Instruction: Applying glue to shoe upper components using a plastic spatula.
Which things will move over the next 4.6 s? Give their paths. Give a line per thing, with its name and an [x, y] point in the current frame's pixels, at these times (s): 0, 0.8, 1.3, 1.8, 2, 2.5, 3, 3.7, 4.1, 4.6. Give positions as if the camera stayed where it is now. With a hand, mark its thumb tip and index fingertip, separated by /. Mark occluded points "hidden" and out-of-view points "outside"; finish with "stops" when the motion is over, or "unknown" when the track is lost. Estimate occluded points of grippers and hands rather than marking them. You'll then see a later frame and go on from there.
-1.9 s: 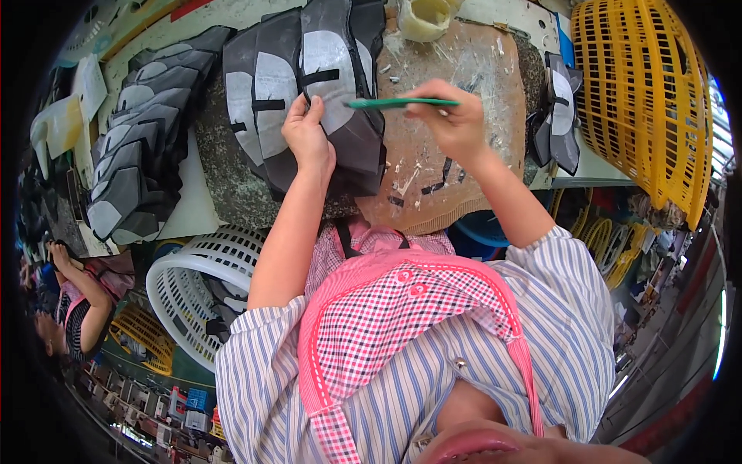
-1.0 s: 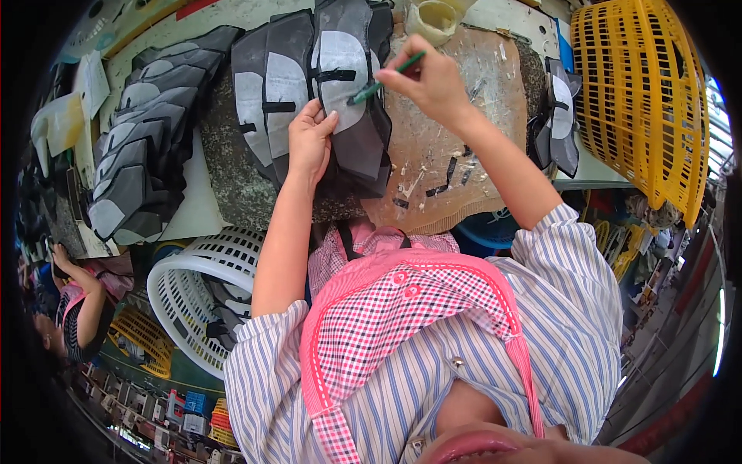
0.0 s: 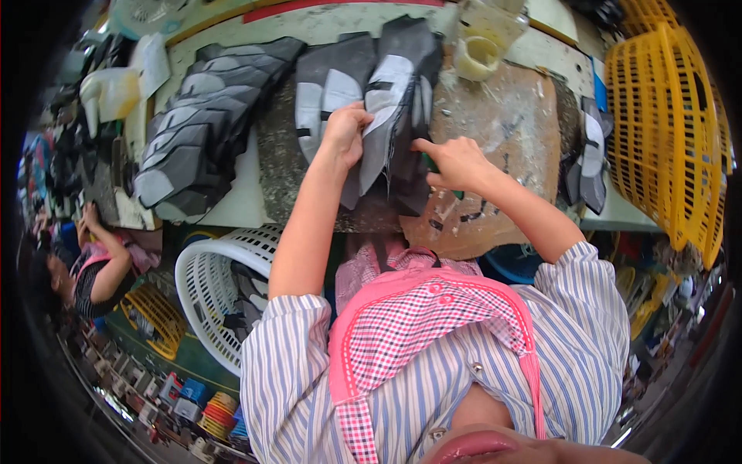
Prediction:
green plastic spatula: [434, 164] [472, 142] [512, 53] [495, 78] [505, 83] [437, 49] [446, 62] [521, 81] [446, 69] [436, 132]
gray shoe upper with white patch: [388, 95] [169, 184] [178, 183] stops
gray shoe upper with white patch: [422, 110] [422, 110] [399, 90] [390, 82] [386, 98] [394, 112] [386, 115] [380, 93] [392, 110] [390, 112]
left hand: [371, 117]/[377, 106] [157, 192]/[163, 203] [395, 126]/[368, 107] [375, 99]/[364, 87] [368, 113]/[360, 99] [389, 120]/[379, 111] [381, 126]/[373, 117] [371, 106]/[378, 94] [372, 120]/[367, 110] [377, 116]/[376, 105]
right hand: [437, 175]/[420, 148] [474, 117]/[476, 111] [521, 50]/[521, 45] [518, 73]/[510, 69] [527, 82]/[519, 77] [436, 55]/[436, 51] [451, 59]/[452, 61] [529, 72]/[530, 77] [458, 70]/[458, 70] [443, 132]/[444, 130]

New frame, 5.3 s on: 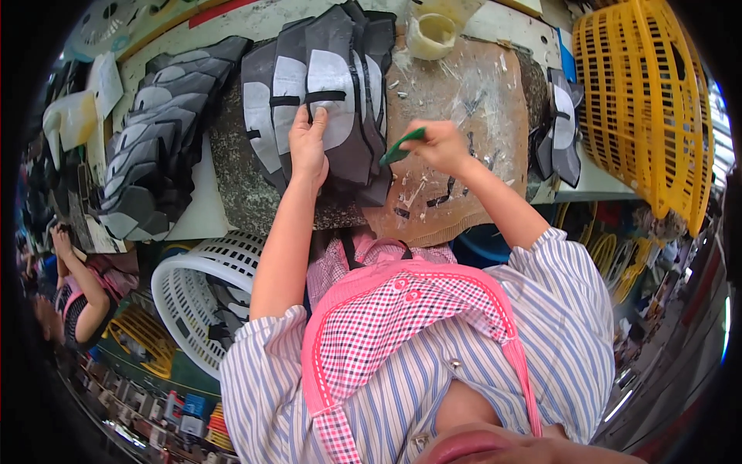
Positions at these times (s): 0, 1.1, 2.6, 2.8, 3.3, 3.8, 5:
green plastic spatula: [401, 146] [404, 153] [463, 53] [440, 44] [373, 75] [405, 46] [376, 130]
gray shoe upper with white patch: [335, 100] [140, 148] [131, 222] stops
gray shoe upper with white patch: [367, 92] [367, 92] [349, 88] [330, 81] [342, 105] [343, 99] [342, 108]
left hand: [323, 104]/[321, 93] [156, 174]/[140, 163] [352, 113]/[324, 101] [324, 97]/[321, 86] [331, 114]/[324, 107] [333, 113]/[328, 102] [334, 121]/[336, 113]
right hand: [409, 136]/[411, 133] [398, 153]/[368, 125] [480, 45]/[479, 45] [458, 40]/[454, 40] [380, 72]/[378, 72] [413, 42]/[416, 42] [388, 117]/[382, 115]

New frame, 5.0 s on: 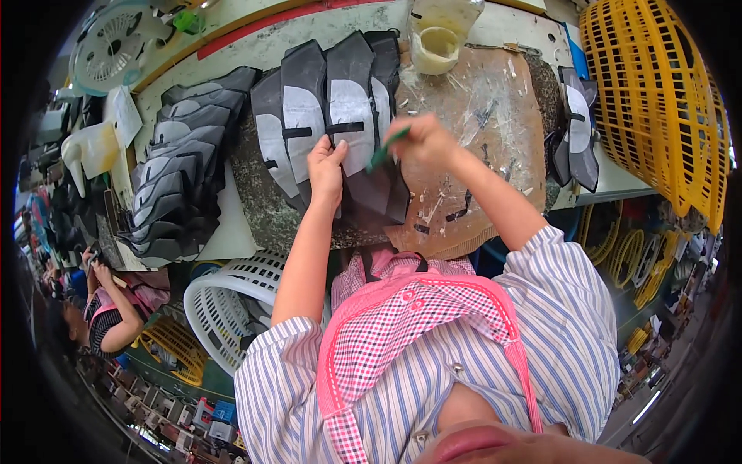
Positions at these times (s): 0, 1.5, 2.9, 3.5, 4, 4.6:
green plastic spatula: [387, 148] [383, 100] [412, 148] [419, 155] [415, 165] [440, 174]
gray shoe upper with white patch: [354, 128] [355, 126] [146, 289] [166, 236] [162, 223] [154, 246]
left hand: [348, 141]/[349, 133] [353, 146]/[354, 132] [152, 288]/[143, 289] [168, 242]/[163, 236] [159, 226]/[158, 220] [183, 242]/[171, 242]
right hand: [399, 135]/[392, 133] [374, 102]/[380, 96] [418, 134]/[416, 128] [425, 142]/[423, 139] [422, 153]/[422, 150] [449, 164]/[449, 159]

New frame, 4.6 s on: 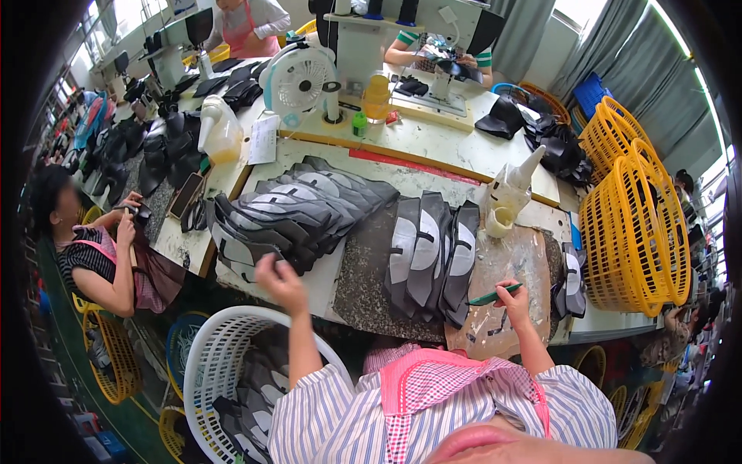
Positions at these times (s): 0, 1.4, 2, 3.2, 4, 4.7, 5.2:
green plastic spatula: [493, 296] [498, 270] [514, 226] [508, 238] [521, 238] [471, 275] [475, 277]
gray shoe upper with white patch: [428, 244] [427, 233] [459, 253] [445, 259] [448, 247] [448, 260] [450, 259]
left hand: [282, 265]/[272, 257] [433, 252]/[404, 228] [443, 258]/[430, 245] [431, 265]/[428, 259] [431, 252]/[424, 243] [435, 263]/[431, 257] [437, 261]/[433, 255]
right hand: [501, 288]/[499, 287] [506, 260]/[500, 261] [520, 224]/[520, 220] [512, 235]/[512, 236] [528, 236]/[525, 240] [475, 278]/[474, 272] [478, 285]/[478, 280]

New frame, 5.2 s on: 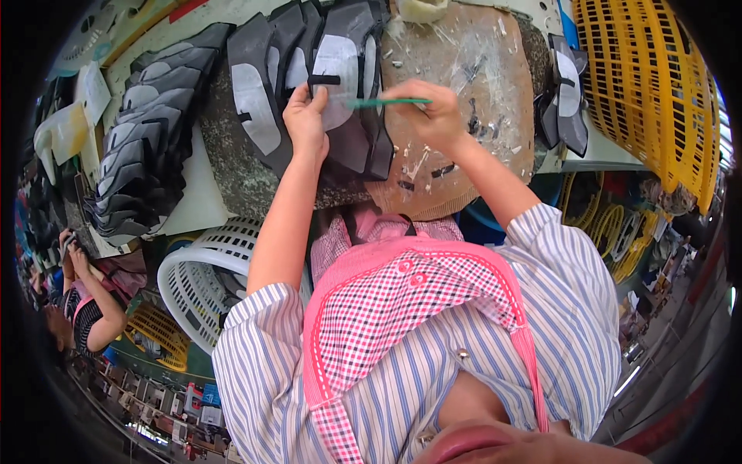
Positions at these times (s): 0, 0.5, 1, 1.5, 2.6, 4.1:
green plastic spatula: [388, 102] [350, 63] [385, 34] [386, 122] [485, 12] outside
gray shoe upper with white patch: [339, 82] [343, 83] [342, 83] [309, 75] [143, 113] [143, 113]
gray shoe upper with white patch: [353, 70] [353, 70] [353, 70] [353, 70] [355, 68] [291, 47]
left hand: [327, 87]/[321, 78] [334, 108]/[335, 92] [334, 109]/[333, 93] [292, 95]/[298, 78] [357, 102]/[333, 80] [282, 91]/[263, 72]
right hand: [396, 113]/[393, 108] [364, 58]/[373, 56] [378, 32]/[393, 30] [383, 117]/[368, 94] [488, 5]/[486, 7] outside

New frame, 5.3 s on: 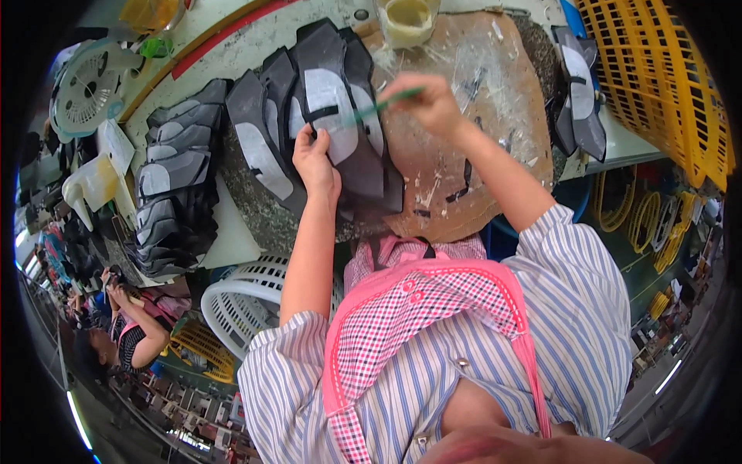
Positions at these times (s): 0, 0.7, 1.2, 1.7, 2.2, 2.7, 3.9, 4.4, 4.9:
green plastic spatula: [383, 106] [390, 90] [341, 74] [406, 119] [355, 35] [418, 17] [370, 76] [407, 118] [460, 23]
gray shoe upper with white patch: [334, 114] [336, 113] [338, 113] [333, 115] [328, 119] [154, 203] [157, 197] stops
gray shoe upper with white patch: [370, 121] [370, 121] [370, 121] [370, 121] [370, 121] [370, 121] [370, 121] [370, 121] [341, 122]
left hand: [324, 128]/[318, 121] [335, 136]/[327, 124] [339, 142]/[335, 125] unknown
right hand: [393, 113]/[385, 108] [394, 96]/[392, 92] [339, 67]/[354, 62] [402, 109]/[409, 106] [360, 34]/[360, 26] [427, 16]/[433, 10] [379, 68]/[380, 65] [408, 103]/[409, 99] [461, 18]/[465, 27]

